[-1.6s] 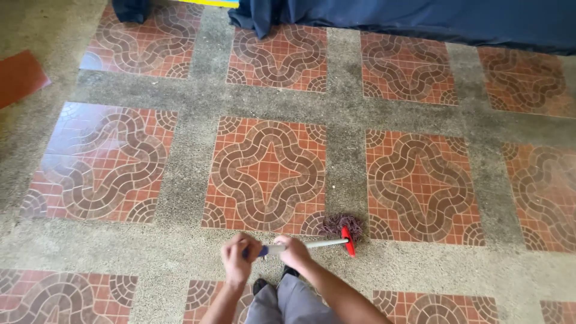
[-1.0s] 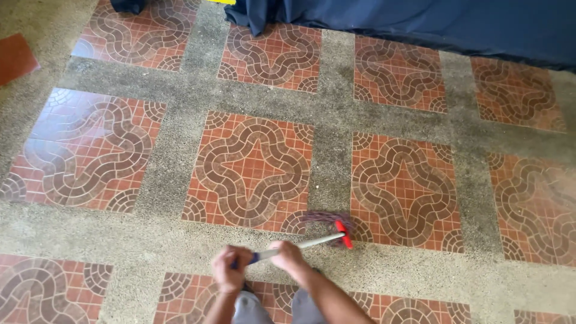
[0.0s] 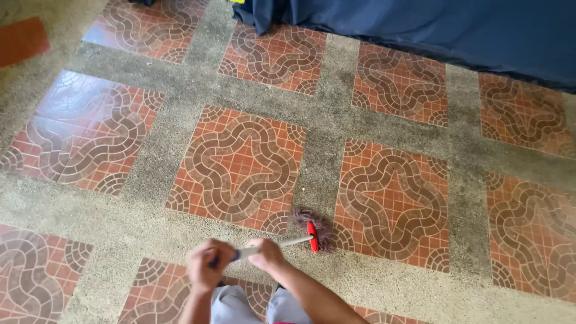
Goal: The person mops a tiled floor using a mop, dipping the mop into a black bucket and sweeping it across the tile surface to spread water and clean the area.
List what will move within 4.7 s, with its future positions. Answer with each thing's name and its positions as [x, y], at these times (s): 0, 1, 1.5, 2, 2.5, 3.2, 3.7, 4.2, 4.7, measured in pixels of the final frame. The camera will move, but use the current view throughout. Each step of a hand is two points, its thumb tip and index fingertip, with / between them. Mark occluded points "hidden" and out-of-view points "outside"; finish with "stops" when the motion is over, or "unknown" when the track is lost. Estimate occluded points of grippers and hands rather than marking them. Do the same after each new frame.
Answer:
string mop with red head and white handle: [284, 243] [265, 244] [311, 236] [287, 230] [326, 237] [306, 252] [395, 266] [308, 247] [388, 264]
left hand: [206, 247]/[227, 250] [196, 253]/[211, 257] [245, 225]/[261, 231] [220, 240]/[234, 245] [270, 220]/[279, 223] [255, 268]/[260, 270] [339, 259]/[350, 267] [263, 270]/[276, 271] [341, 264]/[350, 271]
right hand: [249, 250]/[249, 255] [239, 252]/[234, 251] [283, 236]/[281, 239] [257, 241]/[257, 229] [296, 235]/[293, 229] [276, 262]/[271, 265] [360, 264]/[365, 252] [281, 252]/[279, 247] [353, 263]/[353, 261]

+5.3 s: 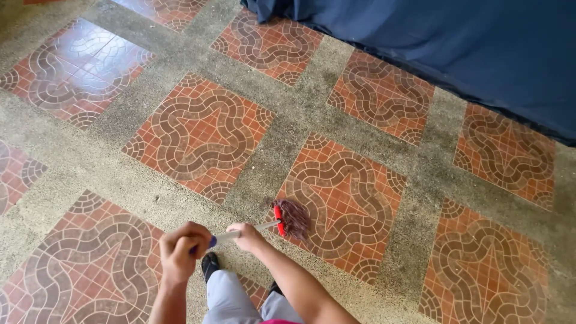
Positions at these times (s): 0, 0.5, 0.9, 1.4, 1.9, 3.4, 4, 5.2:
string mop with red head and white handle: [254, 228] [359, 262] [272, 244] [361, 285] [235, 243] [386, 306] [284, 275] [340, 310]
left hand: [197, 238]/[211, 238] [307, 257]/[315, 263] [213, 250]/[225, 252] [306, 274]/[314, 280] [171, 271]/[186, 272] [369, 301]/[377, 310] [246, 309]/[263, 310] [295, 322]/outside
right hand: [235, 234]/[232, 238] [335, 259]/[333, 253] [248, 247]/[244, 247] [337, 276]/[333, 272] [220, 251]/[219, 258] [369, 301]/[366, 294] [267, 276]/[268, 276] [304, 309]/[297, 296]

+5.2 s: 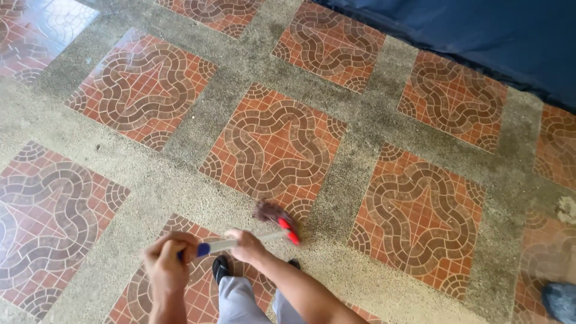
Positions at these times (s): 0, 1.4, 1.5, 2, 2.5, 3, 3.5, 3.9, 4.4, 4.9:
string mop with red head and white handle: [255, 239] [346, 249] [345, 247] [273, 224] [347, 255] [312, 254] [360, 274] [309, 252] [362, 271] [293, 246]
left hand: [182, 245]/[196, 245] [296, 243]/[302, 249] [289, 245]/[295, 250] [227, 224]/[235, 228] [290, 242]/[294, 247] [248, 252]/[243, 257] [307, 273]/[313, 278] [247, 263]/[259, 259] [302, 259]/[311, 262] [228, 260]/[239, 260]
right hand: [233, 248]/[227, 239] [321, 242]/[316, 239] [320, 244]/[315, 243] [257, 224]/[251, 223] [322, 244]/[319, 243] [283, 247]/[280, 244] [329, 263]/[327, 267] [283, 252]/[278, 244] [332, 266]/[327, 254] [263, 248]/[258, 238]

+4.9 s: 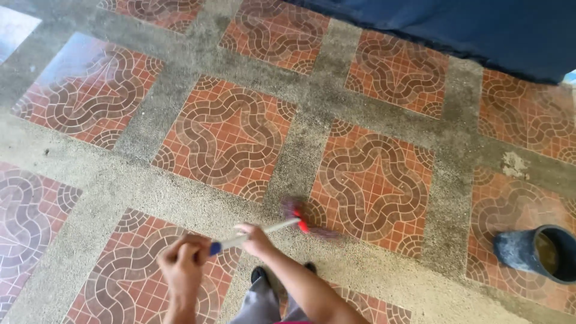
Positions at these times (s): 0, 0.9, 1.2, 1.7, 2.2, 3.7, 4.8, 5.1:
string mop with red head and white handle: [267, 229] [322, 223] [269, 217] [333, 214] [261, 200] [343, 222] [311, 226] [245, 217]
left hand: [196, 245]/[207, 244] [269, 220]/[273, 221] [207, 222]/[214, 230] [297, 204]/[304, 208] [223, 194]/[233, 196] [289, 219]/[292, 224] [256, 223]/[262, 227] [204, 231]/[215, 234]
right hand: [241, 237]/[234, 228] [301, 224]/[298, 215] [247, 230]/[240, 222] [306, 214]/[305, 215] [252, 203]/[252, 207] [312, 223]/[308, 223] [287, 228]/[282, 216] [226, 226]/[221, 216]

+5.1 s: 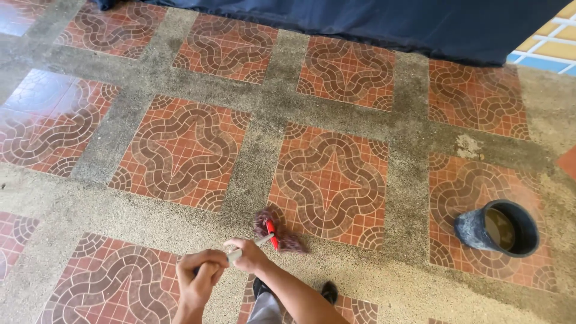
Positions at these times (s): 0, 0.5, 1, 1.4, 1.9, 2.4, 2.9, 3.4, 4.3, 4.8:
string mop with red head and white handle: [253, 245] [387, 283] [301, 262] [381, 269] [304, 252] [398, 256] [370, 255] [437, 277] [409, 262] [367, 265]
left hand: [215, 263]/[226, 264] [332, 280]/[338, 285] [252, 285]/[265, 284] [348, 277]/[353, 281] [277, 281]/[289, 283] [364, 263]/[373, 264] [345, 259]/[360, 258] [387, 270]/[398, 275] [379, 256]/[392, 259] [347, 279]/[361, 278]
right hand: [233, 255]/[227, 245] [355, 285]/[347, 281] [277, 277]/[266, 273] [353, 274]/[348, 275] [283, 264]/[274, 263] [360, 264]/[358, 263] [337, 262]/[331, 262] [396, 277]/[394, 280] [370, 262]/[368, 265] [333, 276]/[326, 272]

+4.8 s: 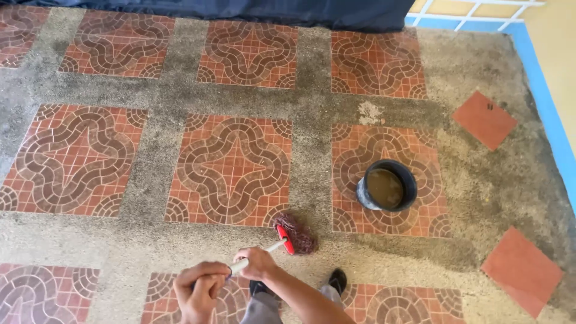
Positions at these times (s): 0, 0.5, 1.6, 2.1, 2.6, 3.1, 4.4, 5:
string mop with red head and white handle: [263, 253] [381, 271] [399, 255] [334, 232] [346, 151] [381, 127] [306, 177] [289, 217]
left hand: [214, 273]/[227, 271] [324, 272]/[330, 279] [356, 268]/[363, 275] [292, 217]/[291, 209] [370, 197]/[366, 198] [406, 139]/[403, 154] [356, 219]/[351, 228] [353, 223]/[352, 230]
right hand: [244, 265]/[237, 262] [348, 276]/[347, 277] [371, 257]/[366, 247] [338, 233]/[336, 216] [358, 174]/[363, 160] [369, 240]/[366, 244] [363, 287]/[363, 283] [376, 228]/[376, 212]

